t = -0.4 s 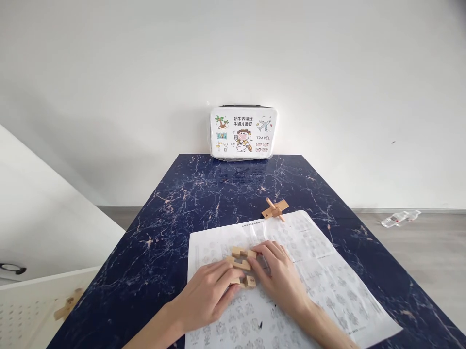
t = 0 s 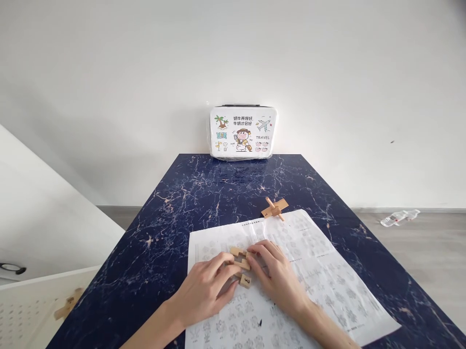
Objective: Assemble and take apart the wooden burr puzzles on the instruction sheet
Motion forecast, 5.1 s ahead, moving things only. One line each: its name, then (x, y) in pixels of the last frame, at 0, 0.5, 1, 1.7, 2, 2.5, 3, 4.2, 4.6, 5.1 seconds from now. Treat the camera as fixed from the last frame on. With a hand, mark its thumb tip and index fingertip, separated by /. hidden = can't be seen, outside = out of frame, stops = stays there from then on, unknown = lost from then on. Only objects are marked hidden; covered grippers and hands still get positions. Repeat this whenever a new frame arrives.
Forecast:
light notched wooden bar with bold numeral: (242, 279) (234, 297) (212, 251) (205, 246) (204, 243) (202, 243) (202, 246) hidden hidden (191, 248)
light notched wooden bar marked 1: (240, 253) (243, 258) hidden hidden hidden hidden hidden hidden hidden (195, 233)
light notched wooden bar: (241, 263) (237, 268) hidden hidden hidden hidden hidden hidden hidden (193, 240)
brown wooden slat with side notch: (275, 207) (275, 207) (275, 207) (275, 207) (275, 207) (275, 207) (275, 207) (277, 219) (271, 223) (228, 268)
brown wooden slat with closed slot: (275, 208) (275, 208) (275, 208) (275, 208) (275, 208) (275, 208) (275, 208) (276, 219) (271, 223) (226, 266)
brown notched wooden slat with numeral: (275, 209) (275, 209) (275, 209) (275, 209) (275, 209) (275, 209) (275, 209) (276, 220) (271, 223) (230, 265)
left hand: (234, 281)/(242, 275) (249, 319)/(251, 282) (221, 254)/(222, 243) (213, 244)/(213, 235) (213, 242)/(213, 233) (210, 242)/(210, 226) (209, 243)/(212, 233) (213, 249)/(218, 240) (215, 253)/(223, 245) (234, 287)/(232, 242)
right hand: (251, 257)/(247, 257) (252, 260)/(244, 258) (250, 262)/(245, 259) (249, 260)/(245, 267) (245, 264)/(241, 272) (253, 248)/(253, 263) (273, 233)/(270, 228) (275, 228)/(278, 230) (266, 235)/(271, 241) (248, 278)/(247, 286)

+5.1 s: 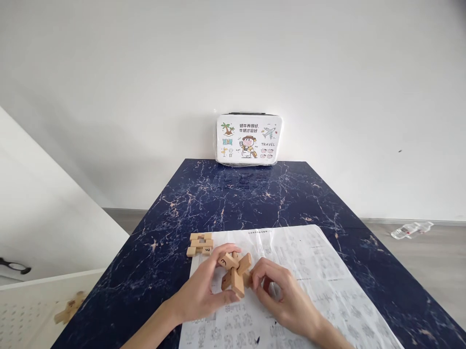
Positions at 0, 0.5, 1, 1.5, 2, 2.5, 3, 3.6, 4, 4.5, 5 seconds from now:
brown wooden slat with side notch: (236, 274) (236, 276) (235, 274) (236, 276) (238, 278) (235, 279) (214, 241) (228, 273) (222, 269) (224, 282) (224, 282)
brown wooden slat with closed slot: (234, 271) (236, 271) (236, 269) (236, 270) (238, 274) (235, 273) (250, 264) (263, 250) (260, 253) (252, 265) (238, 279)
brown notched wooden slat with numeral: (239, 271) (237, 271) (236, 271) (236, 271) (235, 273) (231, 278) (245, 262) (258, 246) (255, 251) (246, 264) (236, 283)
left hand: (241, 296)/(238, 248) (239, 304)/(239, 249) (245, 303)/(239, 248) (245, 308)/(240, 250) (248, 315)/(242, 251) (244, 316)/(234, 246) (221, 250)/(206, 224) (224, 295)/(239, 254) (215, 284)/(236, 259) (226, 275)/(228, 252) (248, 294)/(245, 268)
right hand: (255, 286)/(255, 295) (254, 280)/(254, 278) (252, 278)/(247, 275) (252, 277)/(249, 279) (252, 280)/(249, 282) (249, 286)/(246, 287) (261, 259)/(259, 262) (274, 247)/(270, 250) (272, 249)/(268, 252) (263, 258)/(262, 262) (251, 279)/(251, 281)

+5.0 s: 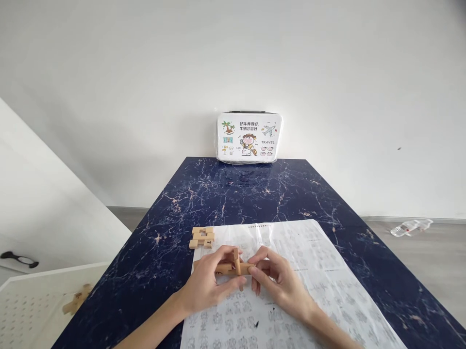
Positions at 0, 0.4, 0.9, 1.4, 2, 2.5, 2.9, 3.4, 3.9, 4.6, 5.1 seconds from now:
brown wooden slat with side notch: (199, 265) (199, 265) (199, 265) (199, 265) (199, 265) (199, 265) (199, 265) (199, 265) (199, 265) (227, 270) (226, 274)
brown wooden slat with closed slot: (237, 265) (231, 264) (231, 265) (227, 268) (223, 258) (227, 265) (225, 263) (224, 263) (221, 271) (203, 261) (204, 261)
brown notched wooden slat with numeral: (235, 269) (235, 267) (234, 268) (235, 267) (233, 268) (237, 275) (236, 275) (242, 252) (242, 254) (237, 259) (237, 258)
left hand: (247, 280)/(244, 257) (243, 271)/(243, 261) (240, 271)/(240, 263) (234, 260)/(230, 264) (231, 256)/(226, 264) (236, 265)/(229, 272) (232, 259)/(226, 269) (231, 264)/(229, 263) (238, 280)/(238, 260) (240, 272)/(237, 255) (230, 258)/(233, 251)
right hand: (250, 266)/(250, 269) (244, 270)/(245, 274) (248, 269)/(247, 276) (248, 265)/(252, 274) (247, 266)/(250, 275) (240, 279)/(241, 290) (242, 277)/(243, 290) (252, 254)/(255, 267) (253, 255)/(249, 248) (251, 262)/(241, 258) (248, 263)/(243, 257)

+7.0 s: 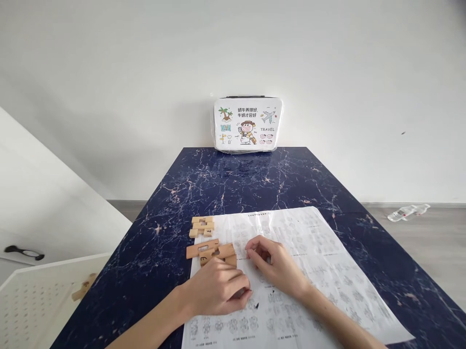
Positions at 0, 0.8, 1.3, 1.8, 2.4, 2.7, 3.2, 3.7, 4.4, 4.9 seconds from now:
light notched wooden bar with bold numeral: (201, 233) (201, 233) (201, 233) (201, 233) (201, 233) (202, 232) (201, 228) (201, 224) (217, 222) (255, 270)
light notched wooden bar marked 1: (202, 220) (202, 220) (202, 220) (202, 220) (203, 220) (202, 219) (199, 217) (197, 213) (208, 208) (250, 249)
light notched wooden bar: (203, 226) (203, 226) (203, 226) (203, 226) (202, 226) (203, 225) (201, 223) (200, 219) (212, 216) (251, 259)
left hand: (246, 288)/(241, 295) (243, 286)/(238, 295) (243, 286)/(239, 295) (244, 285)/(240, 295) (209, 223)/(208, 214) (205, 232)/(201, 210) (203, 231)/(197, 213) (203, 227)/(195, 211) (215, 225)/(206, 208) (258, 282)/(250, 246)

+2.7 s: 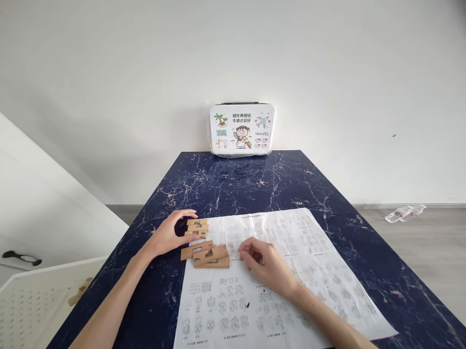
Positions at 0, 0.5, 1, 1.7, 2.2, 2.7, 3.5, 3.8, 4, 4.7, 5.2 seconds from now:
light notched wooden bar with bold numeral: (195, 235) (194, 231) (194, 227) (207, 225) (242, 269) (242, 265) stops
light notched wooden bar marked 1: (197, 222) (195, 219) (193, 216) (202, 211) (242, 250) (246, 242) (245, 243) (246, 241) (245, 242) (236, 250) (232, 240)
light notched wooden bar: (198, 228) (196, 226) (196, 221) (207, 218) (242, 258) (245, 250) (245, 251) (244, 250) (242, 250) (239, 260) (243, 252)
left hand: (199, 235)/(196, 213) (198, 234)/(192, 216) (198, 230)/(190, 214) (208, 228)/(200, 211) (248, 282)/(241, 247) (238, 265)/(234, 237) (238, 270)/(233, 256) (238, 261)/(234, 251) (236, 257)/(234, 247) (233, 255)/(232, 257) (227, 243)/(228, 250)
right hand: (243, 253)/(242, 258) (243, 253)/(241, 258) (244, 253)/(241, 258) (244, 246)/(242, 249) (238, 248)/(236, 252) (246, 241)/(244, 243) (247, 242)/(245, 239) (247, 241)/(246, 240) (246, 242)/(244, 242) (239, 254)/(236, 245) (242, 243)/(240, 248)

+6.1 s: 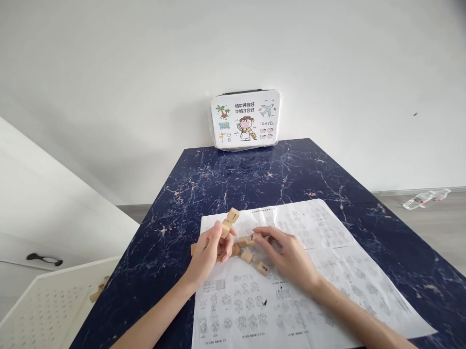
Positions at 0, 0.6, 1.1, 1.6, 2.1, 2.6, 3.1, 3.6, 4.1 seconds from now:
light notched wooden bar with bold numeral: (256, 262) (250, 257) (253, 258) (263, 237) (263, 233) (252, 238) (247, 236) (247, 238) (245, 241)
light notched wooden bar marked 1: (228, 223) (231, 228) (233, 228) (235, 227) (241, 230) (245, 233) stops
left hand: (220, 220)/(236, 239) (225, 222)/(236, 249) (227, 224)/(238, 249) (228, 227)/(241, 246) (237, 234)/(252, 239) (249, 244)/(256, 244) stops
right hand: (257, 236)/(253, 235) (253, 252)/(253, 249) (251, 260)/(251, 261) (267, 231)/(258, 242) (269, 235)/(254, 232) (259, 241)/(255, 233) (258, 241)/(253, 235) (257, 245)/(255, 241) (257, 247)/(254, 242)

